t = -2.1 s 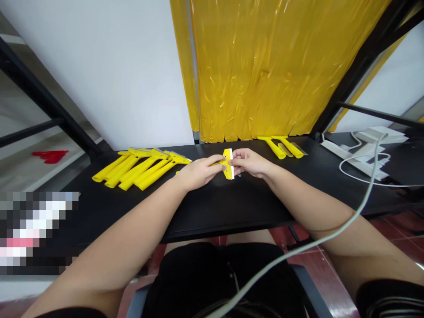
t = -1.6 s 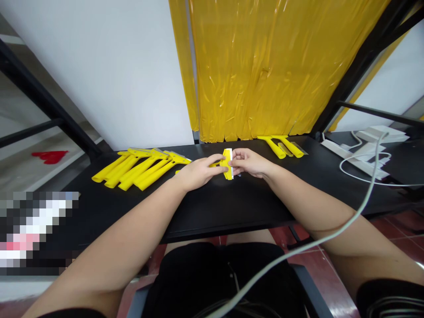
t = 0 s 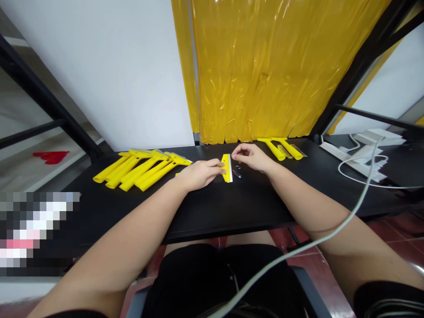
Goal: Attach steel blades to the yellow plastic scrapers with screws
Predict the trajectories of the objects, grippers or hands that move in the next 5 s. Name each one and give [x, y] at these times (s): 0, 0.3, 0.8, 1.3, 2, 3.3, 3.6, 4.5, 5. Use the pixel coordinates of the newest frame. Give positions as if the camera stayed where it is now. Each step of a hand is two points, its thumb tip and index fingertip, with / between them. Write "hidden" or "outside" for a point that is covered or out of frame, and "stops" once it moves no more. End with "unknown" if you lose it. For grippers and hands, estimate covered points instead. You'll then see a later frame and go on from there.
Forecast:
left hand: [219, 174]/[225, 175] [221, 175]/[228, 176] [221, 175]/[228, 177] [221, 177]/[229, 178] [222, 177]/[229, 178] [215, 171]/[223, 171] [214, 170]/[221, 170] [217, 168]/[225, 165] [215, 166]/[223, 163]
right hand: [231, 159]/[233, 158] [227, 161]/[231, 159] [227, 164]/[232, 158] [227, 166]/[228, 160] [227, 163]/[229, 162] [239, 166]/[236, 166] [236, 165]/[236, 166] [223, 167]/[232, 158] [243, 163]/[242, 161]

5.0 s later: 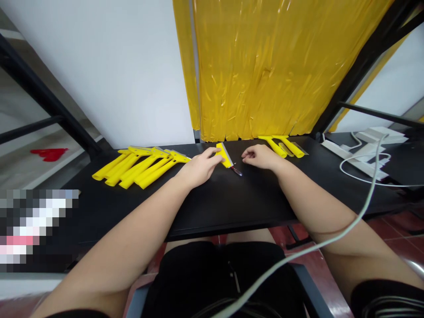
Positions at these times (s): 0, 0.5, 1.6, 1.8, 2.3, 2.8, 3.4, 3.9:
yellow scraper with fitted blade: [219, 158] [199, 164] [207, 167] [203, 165] [196, 163] [198, 164] stops
small screwdriver: [235, 170] [235, 170] [235, 170] [235, 170] [225, 155] [227, 157] [230, 150] [230, 150]
left hand: [216, 163]/[224, 161] [210, 152]/[204, 147] [219, 155]/[211, 150] [213, 153]/[205, 147] [204, 149]/[197, 144] [207, 151]/[200, 145] [212, 151]/[204, 147] [211, 150]/[203, 146]
right hand: [244, 161]/[243, 159] [235, 164]/[234, 166] [225, 153]/[234, 149] [227, 163]/[233, 159] [232, 161]/[231, 161] [230, 162]/[230, 163] [233, 152]/[235, 152] [234, 147]/[237, 156]

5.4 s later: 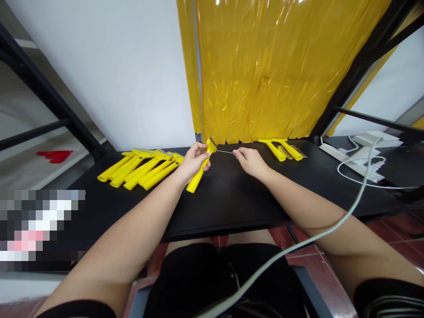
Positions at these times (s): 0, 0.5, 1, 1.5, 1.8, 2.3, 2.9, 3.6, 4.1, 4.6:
yellow scraper with fitted blade: [201, 166] [200, 165] [196, 163] [194, 163] [194, 163] [199, 168] [210, 174] [207, 172] [198, 168] [201, 168]
small screwdriver: [231, 153] [229, 153] [226, 169] [229, 173] [229, 173] [229, 173] [229, 173] [229, 173] [228, 154] [230, 154]
left hand: [213, 153]/[205, 149] [213, 154]/[205, 149] [206, 151]/[201, 146] [202, 151]/[198, 146] [203, 153]/[200, 148] [208, 157]/[205, 152] [225, 164]/[220, 159] [220, 160]/[215, 155] [207, 154]/[203, 149] [210, 155]/[206, 150]
right hand: [234, 151]/[237, 159] [231, 155]/[235, 162] [229, 172]/[234, 173] [257, 163]/[252, 161] [248, 165]/[246, 166] [239, 158]/[244, 155] [226, 158]/[225, 158] [227, 170]/[231, 162] [233, 158]/[235, 157] [233, 159]/[235, 159]

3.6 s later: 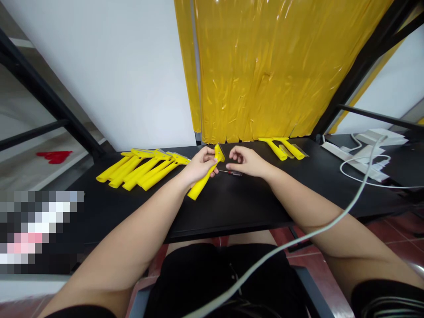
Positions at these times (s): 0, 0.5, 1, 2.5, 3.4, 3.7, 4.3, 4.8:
yellow scraper with fitted blade: [207, 172] [198, 168] [200, 168] stops
small screwdriver: [230, 173] [229, 153] stops
left hand: [220, 160]/[215, 155] [207, 154]/[203, 149] [210, 155]/[206, 150] stops
right hand: [227, 170]/[231, 162] [233, 158]/[235, 157] [233, 159]/[235, 158] [237, 147]/[238, 157] [236, 146]/[238, 153] [232, 154]/[235, 152] [231, 153]/[234, 154] [232, 152]/[236, 157]

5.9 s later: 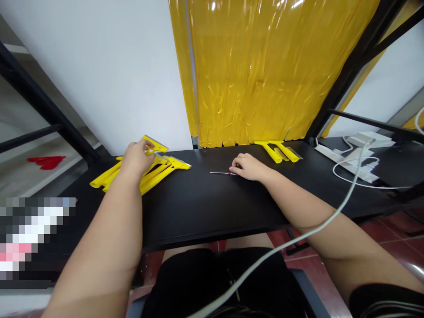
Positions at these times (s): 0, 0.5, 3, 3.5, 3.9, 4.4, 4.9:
yellow scraper with fitted blade: [141, 155] [129, 170] stops
small screwdriver: [225, 173] [193, 184] stops
yellow scraper handle: [270, 151] [269, 150] [220, 172] [220, 172] [220, 172] [213, 174] [207, 175]
left hand: [157, 154]/[154, 148] [165, 158]/[161, 152] unknown
right hand: [232, 168]/[234, 168] [266, 158]/[273, 155] [253, 169]/[249, 169] [250, 158]/[247, 159] [254, 165]/[251, 165] [292, 157]/[290, 155] [289, 158]/[290, 158]

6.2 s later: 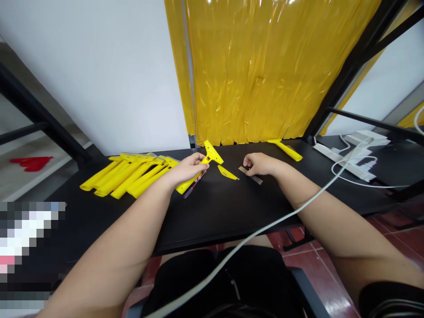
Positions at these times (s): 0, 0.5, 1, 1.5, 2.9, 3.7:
steel blade strip: [250, 175] [255, 184] [241, 169] [235, 151] [229, 163] [223, 164]
left hand: [209, 166]/[206, 163] [210, 168]/[208, 164] [211, 169]/[208, 166] [213, 170]/[210, 166] [215, 177]/[214, 173] [215, 175]/[214, 173]
right hand: [250, 175]/[246, 167] [255, 184]/[249, 174] [239, 169]/[239, 168] [225, 144]/[228, 143] [225, 160]/[232, 155] [220, 167]/[225, 162]

